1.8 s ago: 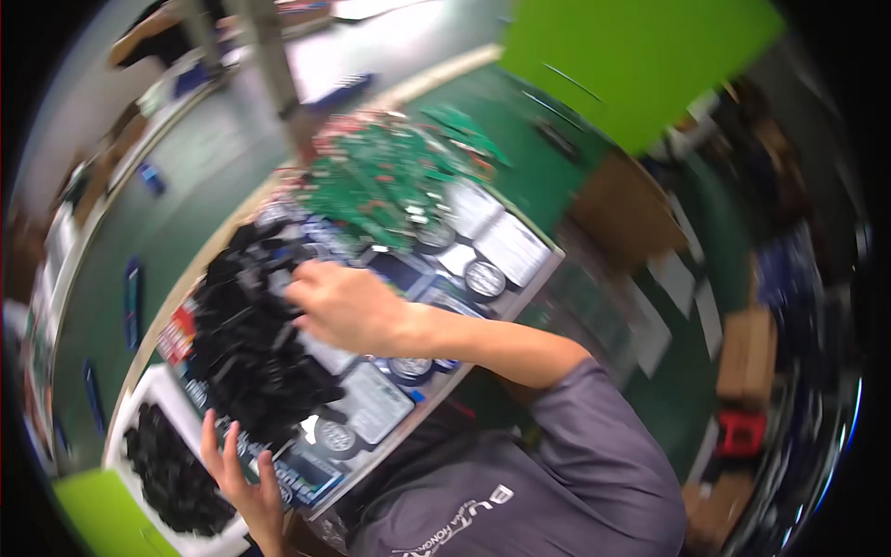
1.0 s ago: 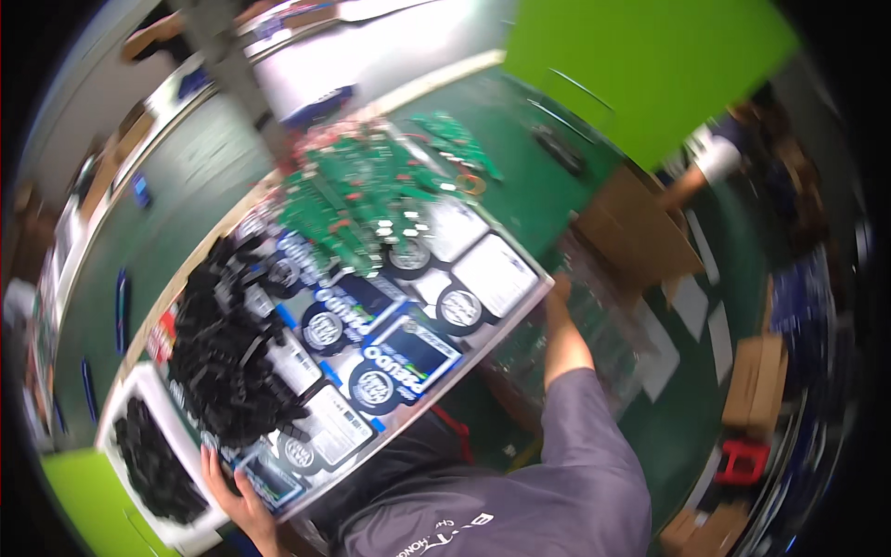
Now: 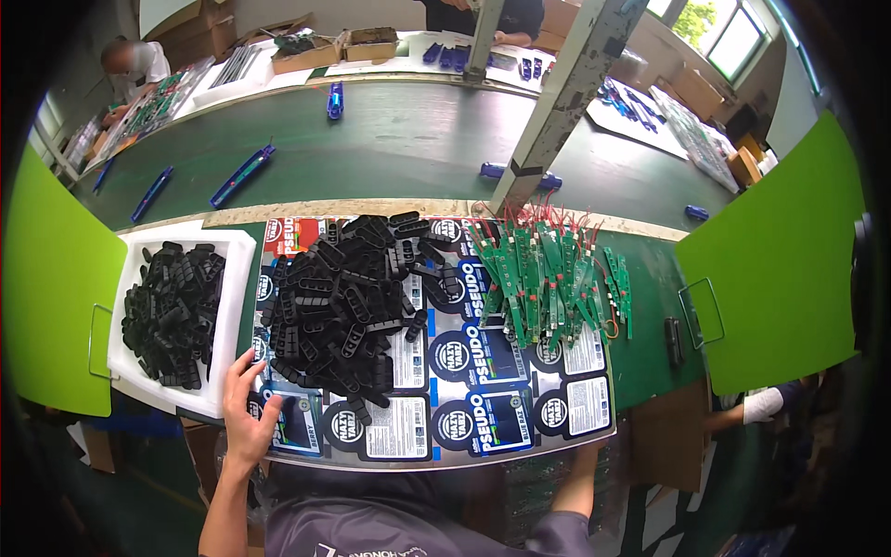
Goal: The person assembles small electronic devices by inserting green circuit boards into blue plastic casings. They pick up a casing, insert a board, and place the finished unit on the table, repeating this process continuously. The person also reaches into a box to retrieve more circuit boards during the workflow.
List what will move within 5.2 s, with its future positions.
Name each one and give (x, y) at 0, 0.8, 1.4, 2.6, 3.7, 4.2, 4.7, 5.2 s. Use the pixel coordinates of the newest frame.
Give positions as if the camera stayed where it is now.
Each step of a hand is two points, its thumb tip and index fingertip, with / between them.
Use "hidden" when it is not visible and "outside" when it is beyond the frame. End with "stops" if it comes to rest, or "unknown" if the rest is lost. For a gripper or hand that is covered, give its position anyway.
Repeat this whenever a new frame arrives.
blue plastic casing: (521, 175) (521, 175) (521, 175) (521, 175) (394, 237) (401, 337) (382, 351) (363, 354)
black oval button pad: hidden hidden hidden (419, 312) (432, 313) (348, 338) (342, 345) (336, 350)
left hand: (279, 399)/(263, 365) (328, 389)/(299, 309) (345, 404)/(325, 320) (325, 274)/(338, 231) (344, 236)/(367, 221) (346, 368)/(354, 340) (336, 367)/(341, 347) (325, 362)/(332, 352)
right hand: (605, 416)/(602, 412) (501, 312)/(520, 267) (386, 416)/(402, 361) (424, 326)/(433, 316) (442, 317)/(446, 304) (363, 345)/(361, 333) (362, 349)/(385, 299) (540, 252)/(553, 239)

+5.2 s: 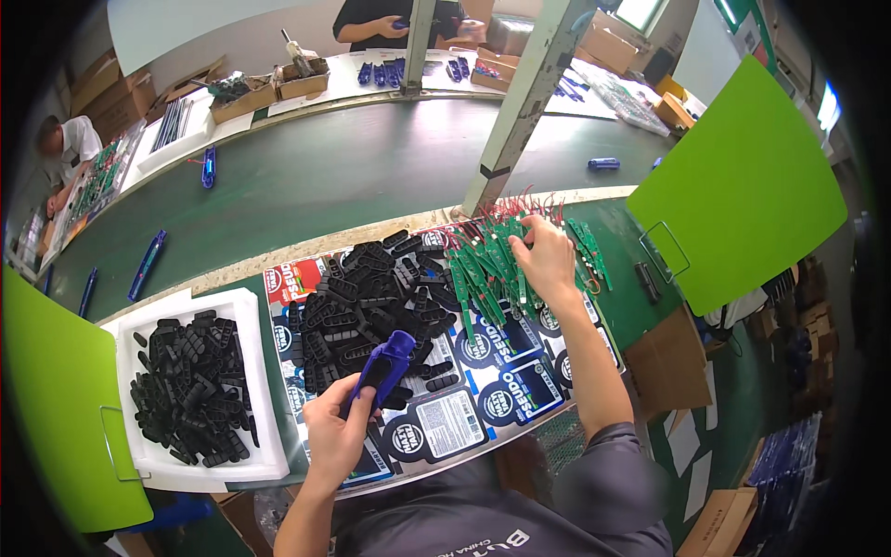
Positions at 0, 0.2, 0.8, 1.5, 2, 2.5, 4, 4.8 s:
blue plastic casing: (380, 375) (379, 372) (358, 352) (360, 356) (367, 354) (374, 353) (337, 193) (276, 201)
green circuit board with red wires: hidden (521, 253) (353, 379) (351, 377) (356, 375) (359, 368) (338, 187) (280, 197)
black oval button pad: (377, 373) (379, 371) (369, 335) (374, 337) (382, 335) hidden hidden hidden
left hand: (371, 387)/(373, 376) (372, 386)/(370, 369) (346, 359)/(369, 338) (351, 360)/(370, 338) (359, 357)/(378, 335) (366, 356)/(385, 335) (319, 204)/(318, 197) (301, 262)/(301, 241)
right hand: (519, 238)/(527, 224) (517, 235)/(523, 215) (399, 353)/(397, 322) (392, 354)/(388, 332) (397, 347)/(392, 326) (394, 347)/(389, 321) (427, 319)/(433, 303) (430, 323)/(432, 305)

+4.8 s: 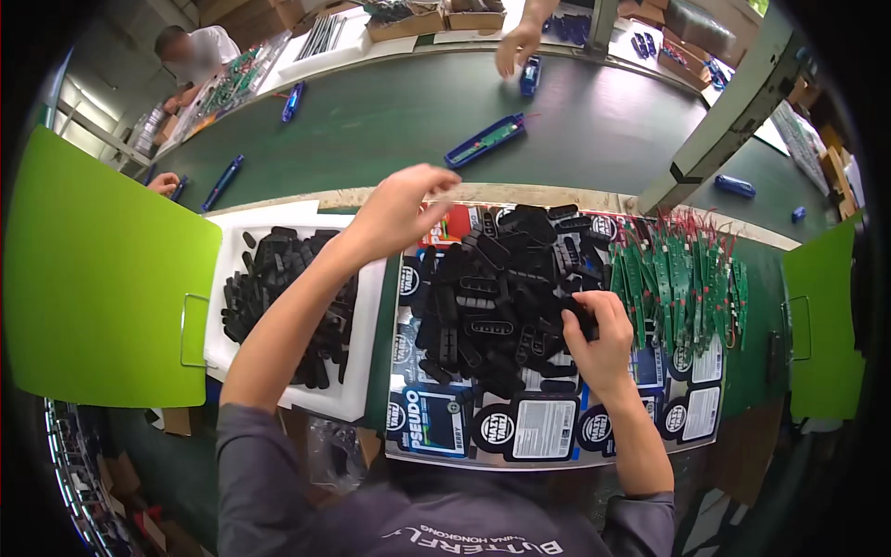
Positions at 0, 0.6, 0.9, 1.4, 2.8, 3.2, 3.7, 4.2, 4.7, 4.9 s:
blue plastic casing: (734, 185) (734, 185) (734, 185) (734, 185) (734, 185) (734, 185) (734, 185) (720, 155) (636, 194) (554, 311)
black oval button pad: hidden hidden hidden hidden (567, 310) (565, 310) (568, 308) (571, 305) (574, 302) (596, 307)
left hand: (451, 206)/(456, 183) (467, 397)/(504, 323) (469, 390)/(508, 316) (437, 374)/(465, 284) (464, 314)/(468, 254) (484, 250)/(492, 207) (656, 161)/(649, 152) (651, 168)/(660, 151) (530, 255)/(548, 195) (506, 331)/(524, 287)
right hand: (570, 316)/(579, 299) (521, 370)/(525, 358) (532, 356)/(535, 344) (519, 373)/(517, 362) (570, 318)/(569, 299) (568, 318)/(567, 300) (549, 327)/(553, 303) (548, 328)/(556, 313) (578, 306)/(586, 294) (609, 311)/(618, 295)

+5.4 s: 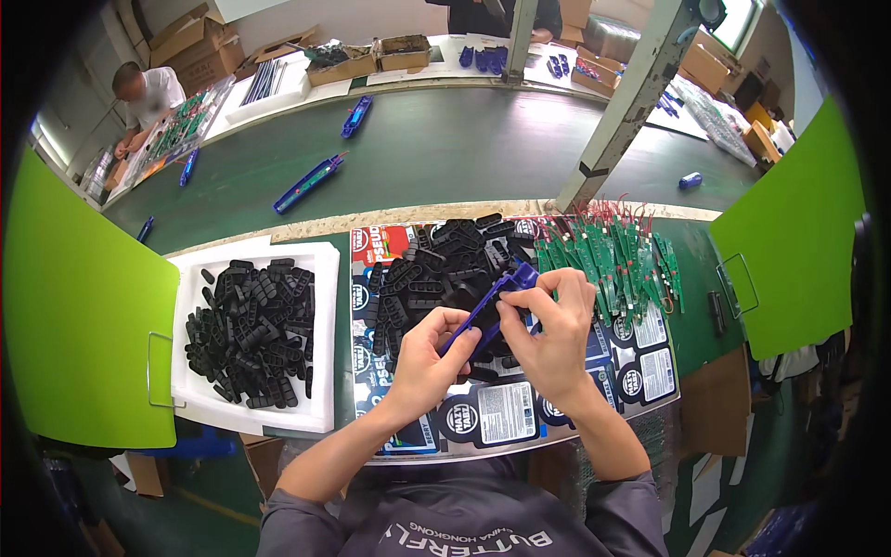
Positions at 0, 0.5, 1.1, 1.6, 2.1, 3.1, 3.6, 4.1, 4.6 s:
blue plastic casing: (483, 309) (493, 312) (483, 312) (486, 309) (453, 305) (442, 301) (444, 299) (452, 302) (459, 301)
green circuit board with red wires: hidden hidden (629, 270) (644, 272) (583, 301) (475, 326) (463, 325) (463, 322) (470, 312)
black oval button pad: (490, 311) (479, 313) (468, 316) (474, 312) (461, 298) (459, 288) (462, 287) (469, 288) (469, 286)
left hand: (477, 333)/(475, 324) (462, 339)/(462, 326) (455, 334)/(459, 324) (460, 334)/(464, 319) (443, 319)/(459, 312) (430, 311)/(455, 297) (431, 312)/(457, 296) (439, 310)/(466, 298) (443, 310)/(469, 298)
right hand: (506, 308)/(513, 300) (494, 314)/(511, 273) (627, 236)/(634, 229) (640, 236)/(647, 225) (598, 264)/(582, 253) (491, 309)/(499, 280) (476, 308)/(485, 288) (476, 302)/(481, 283) (478, 300)/(488, 277)

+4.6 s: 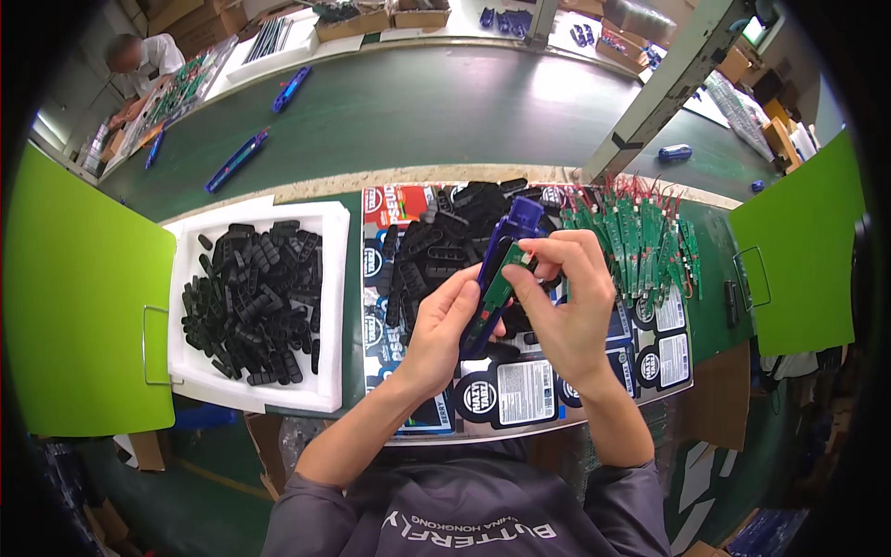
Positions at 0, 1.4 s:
blue plastic casing: (498, 274) (463, 237)
green circuit board with red wires: (501, 285) (459, 236)
left hand: (470, 281)/(496, 268) (444, 263)/(456, 240)
right hand: (510, 272)/(524, 247) (542, 242)/(558, 210)

